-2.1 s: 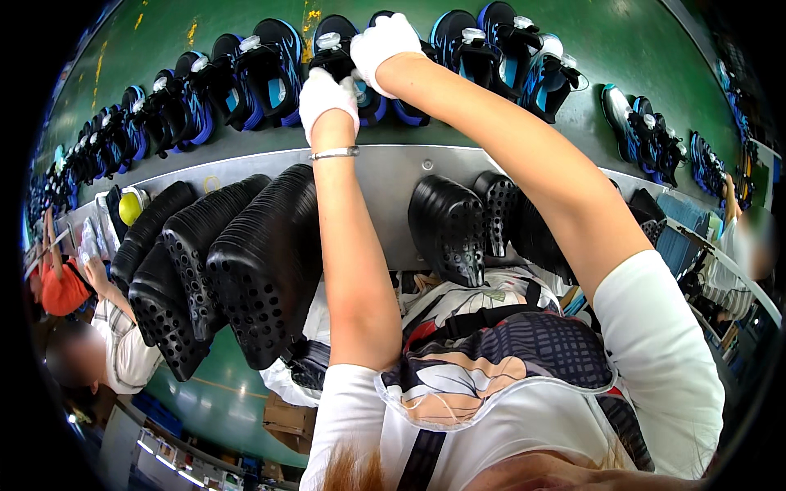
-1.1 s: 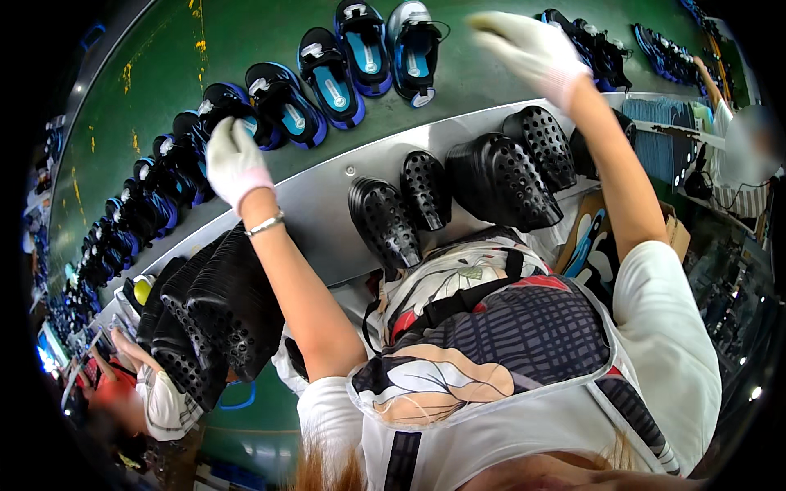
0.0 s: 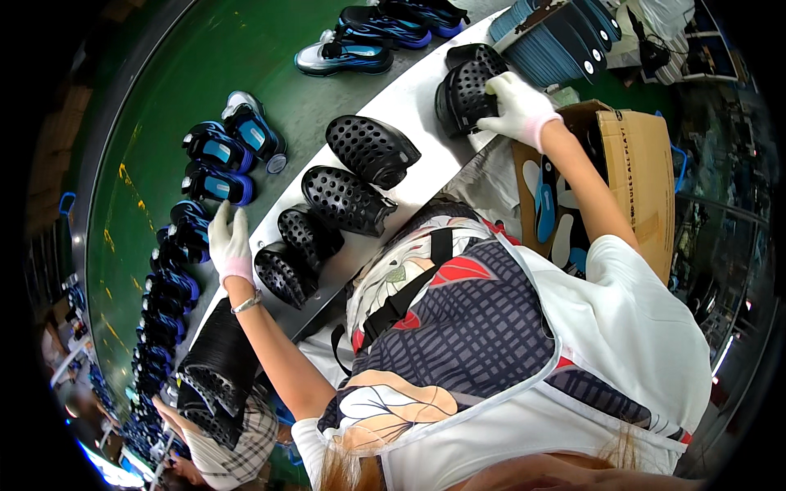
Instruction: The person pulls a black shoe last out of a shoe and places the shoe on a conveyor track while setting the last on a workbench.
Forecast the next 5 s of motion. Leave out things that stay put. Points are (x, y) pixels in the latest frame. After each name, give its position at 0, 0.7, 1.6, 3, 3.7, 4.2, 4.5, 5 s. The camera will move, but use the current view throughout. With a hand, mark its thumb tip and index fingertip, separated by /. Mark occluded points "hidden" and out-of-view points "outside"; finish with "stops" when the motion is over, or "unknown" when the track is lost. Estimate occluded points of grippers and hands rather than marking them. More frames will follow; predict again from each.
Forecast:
black and blue sneaker: (217, 185) (217, 185) (196, 197) (191, 236) stops
black perforated shoe last: (473, 92) (248, 240) (208, 194) hidden hidden hidden hidden hidden
left hand: (239, 211)/(227, 203) (207, 235)/(222, 216) (246, 206)/(233, 201) (254, 181)/(248, 177) (250, 215)/(239, 202) (258, 237)/(249, 226) stops
right hand: (487, 122)/(491, 89) (259, 250)/(281, 222) (221, 197)/(218, 190) (269, 150)/(270, 138) (517, 91)/(505, 73) (501, 100)/(492, 83) (513, 99)/(503, 81) (519, 94)/(511, 79)

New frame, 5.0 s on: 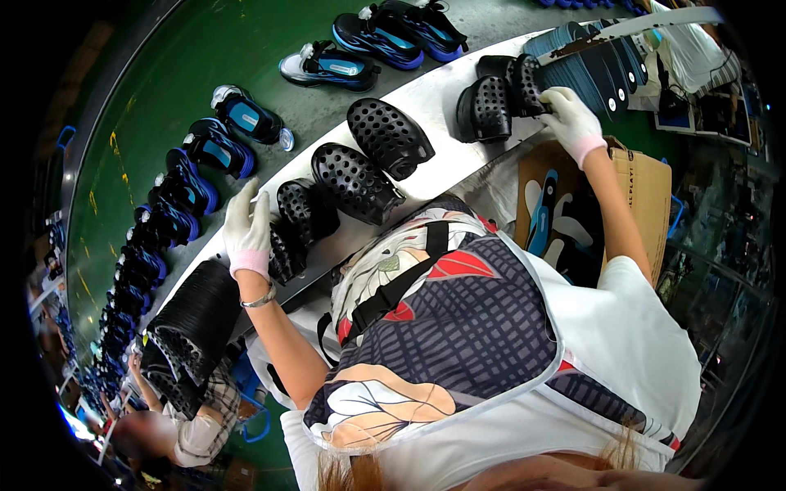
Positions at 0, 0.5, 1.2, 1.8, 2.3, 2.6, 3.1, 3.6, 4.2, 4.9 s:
black and blue sneaker: (220, 147) (220, 147) (220, 147) (210, 143) (203, 143) (207, 159) (171, 200) stops
silver-toed sneaker with tag: (249, 115) (249, 115) (249, 115) (249, 115) (249, 115) (249, 115) (249, 115) (249, 115) (249, 115) (208, 139)
black perforated shoe last: (526, 85) (253, 186) (229, 163) hidden hidden hidden hidden hidden hidden hidden
black perforated shoe last: (489, 108) (489, 108) (489, 108) (489, 108) (489, 108) (489, 108) (495, 104) (509, 101) (251, 226) (215, 148)
left hand: (262, 196)/(253, 181) (242, 180)/(263, 151) (236, 176)/(232, 172) (249, 160)/(251, 164) (251, 167)/(249, 168) (228, 174)/(213, 170) (233, 195)/(224, 183) (252, 198)/(245, 185) (212, 214)/(230, 198) (243, 172)/(227, 158)
right hand: (548, 116)/(544, 100) (303, 201)/(281, 174) (233, 167)/(254, 151) (221, 160)/(228, 152) (219, 169)/(219, 162) (270, 122)/(280, 110) (511, 135)/(516, 110) (524, 136)/(527, 110) (270, 246)/(283, 214) (222, 149)/(240, 127)

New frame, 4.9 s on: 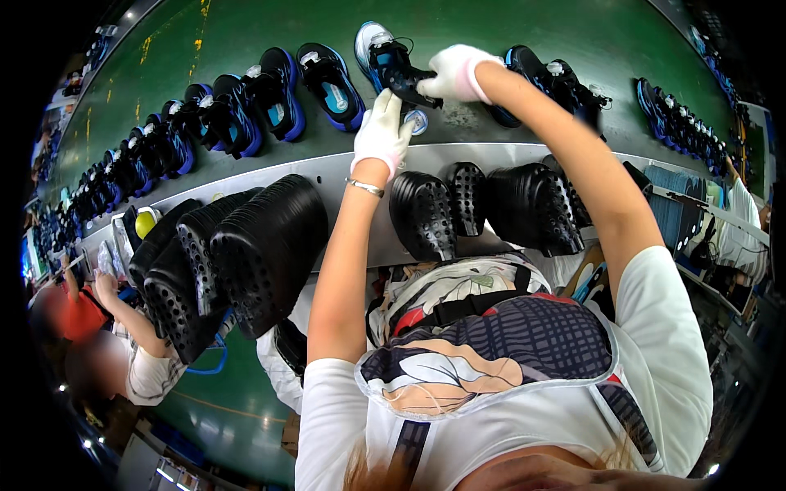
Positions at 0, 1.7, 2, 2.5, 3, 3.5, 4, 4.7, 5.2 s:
silver-toed sneaker with tag: (384, 61) (358, 57) (351, 72) (330, 79) (340, 83) stops
silver-toed sneaker: (515, 86) (515, 86) (515, 86) (515, 86) (515, 86) (515, 86) (515, 86) (412, 76) (409, 73)
black perforated shoe last: hidden hidden hidden (634, 194) (650, 195) (515, 163) (483, 117) (444, 99) hidden
left hand: (409, 121)/(399, 95) (389, 86)/(379, 84) (368, 107)/(354, 101) (345, 109)/(333, 90) (416, 136)/(397, 114) (534, 160)/(526, 142) (492, 112)/(494, 107) (435, 126)/(437, 113) (442, 122)/(432, 116)
right hand: (425, 87)/(444, 80) (591, 175)/(592, 163) (645, 205)/(646, 199) (636, 220)/(639, 207) (648, 224)/(655, 209) (543, 213)/(547, 174) (507, 153)/(517, 147) (464, 95)/(479, 93) (427, 90)/(438, 92)

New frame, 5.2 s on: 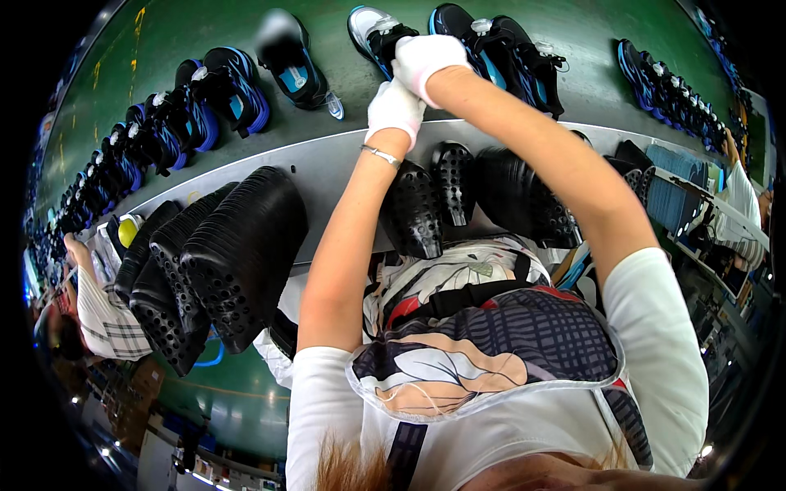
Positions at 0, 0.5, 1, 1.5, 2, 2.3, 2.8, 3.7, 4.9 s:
silver-toed sneaker: (382, 43) (373, 45) (371, 43) (373, 63) (347, 66) stops
black and blue sneaker: (467, 43) (467, 43) (467, 43) (467, 43) (467, 43) (467, 43) (467, 43) (403, 38) (383, 55)
black perforated shoe last: (621, 186) (621, 186) (621, 186) (621, 186) (615, 181) (625, 189) (463, 158) (418, 46) hidden
left hand: (421, 95)/(411, 89) (411, 104)/(401, 95) (391, 103)/(383, 93) (374, 98)/(368, 68) (431, 135)/(423, 105) (487, 143)/(473, 108) (461, 130)/(462, 111) (440, 116)/(436, 85) (393, 97)/(392, 73)
right hand: (401, 62)/(415, 63) (378, 59)/(378, 51) (400, 78)/(397, 69) (638, 203)/(639, 193) (610, 205)/(624, 184) (619, 221)/(635, 195) (493, 203)/(498, 156) (434, 60)/(438, 57) (625, 166)/(621, 159)

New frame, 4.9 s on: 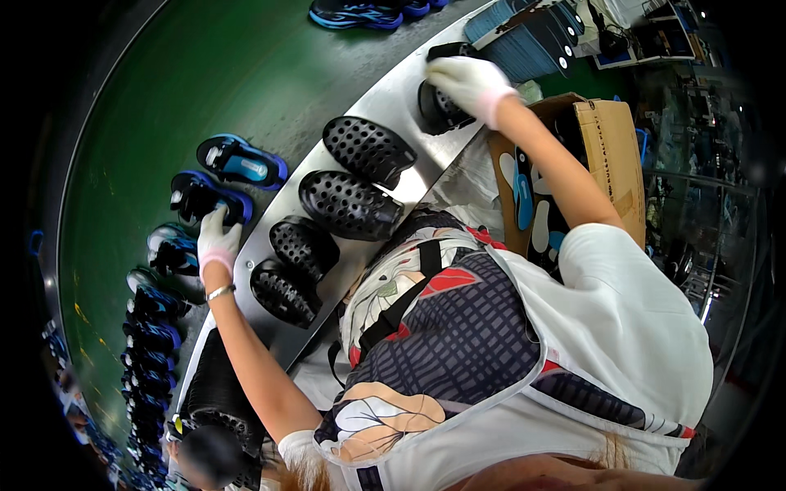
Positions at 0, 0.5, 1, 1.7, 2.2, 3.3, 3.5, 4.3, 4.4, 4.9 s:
black and blue sneaker: (210, 199) (191, 222) stops
black and blue sneaker: (242, 162) (242, 162) (242, 162) (242, 162) (221, 179) (229, 188) (229, 188) (225, 190) (219, 189) (211, 204)
black and blue sneaker: (354, 15) (354, 15) (354, 15) (354, 15) (354, 15) (354, 15) (354, 15) (222, 131) (225, 140) (212, 159)
black and blue sneaker: hidden (377, 3) (377, 3) (377, 3) (377, 3) (368, 6) (367, 6) (270, 108) (259, 118) (237, 132)
black perforated shoe last: hidden (474, 70) (301, 194) (224, 224) (225, 181) hidden hidden hidden hidden hidden
left hand: (234, 223)/(223, 206) (247, 226)/(232, 209) (264, 190)/(288, 159) (214, 222)/(227, 211) (267, 203)/(256, 187) (266, 207)/(253, 203) (269, 204)/(256, 199) (262, 207)/(250, 206) (256, 209)/(244, 206) (237, 227)/(220, 212)
right hand: (429, 80)/(427, 76) (492, 96)/(484, 84) (358, 200)/(333, 184) (247, 229)/(263, 203) (232, 185)/(250, 170) (298, 36)/(310, 34) (375, 12)/(388, 4) (233, 123)/(249, 113) (246, 134)/(257, 121) (477, 61)/(476, 58)

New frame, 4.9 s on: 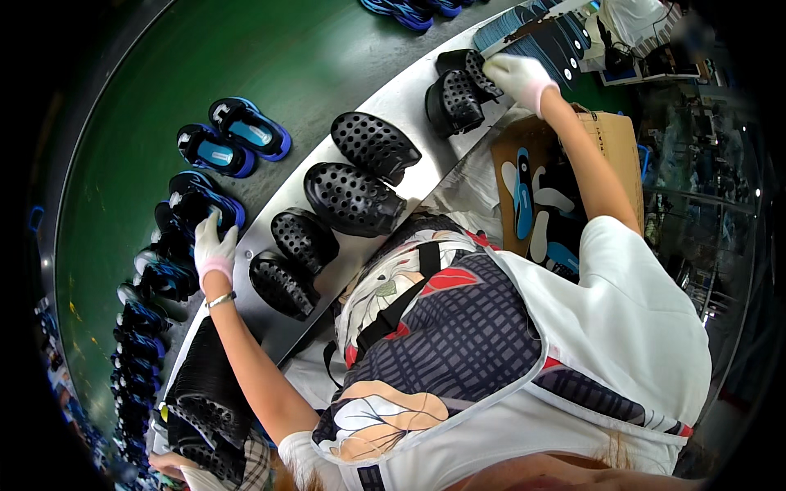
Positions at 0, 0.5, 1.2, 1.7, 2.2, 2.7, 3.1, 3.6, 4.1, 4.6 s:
black and blue sneaker: (216, 151) (216, 151) (216, 151) (216, 151) (201, 154) (205, 161) (195, 160) (218, 184) (206, 190) (206, 190)
black perforated shoe last: (458, 101) (458, 100) (280, 231) (226, 186) (199, 160) hidden hidden hidden hidden hidden
black perforated shoe last: (476, 74) (476, 74) (476, 74) (476, 74) (476, 74) (476, 74) (476, 74) (491, 73) (500, 66) (273, 209)
left hand: (232, 228)/(215, 212) (240, 236)/(226, 220) (224, 205)/(249, 186) (240, 198)/(232, 196) (248, 176)/(232, 164) (249, 174)/(247, 175) (248, 183)/(241, 183) (245, 206)/(230, 193) (225, 210)/(211, 195) (261, 199)/(266, 175)
right hand: (484, 71)/(483, 67) (471, 125)/(466, 97) (319, 234)/(300, 193) (249, 186)/(265, 164) (208, 161)/(215, 152) (218, 170)/(213, 164) (211, 180)/(213, 172) (508, 93)/(500, 83) (513, 92)/(508, 78) (326, 221)/(297, 191)

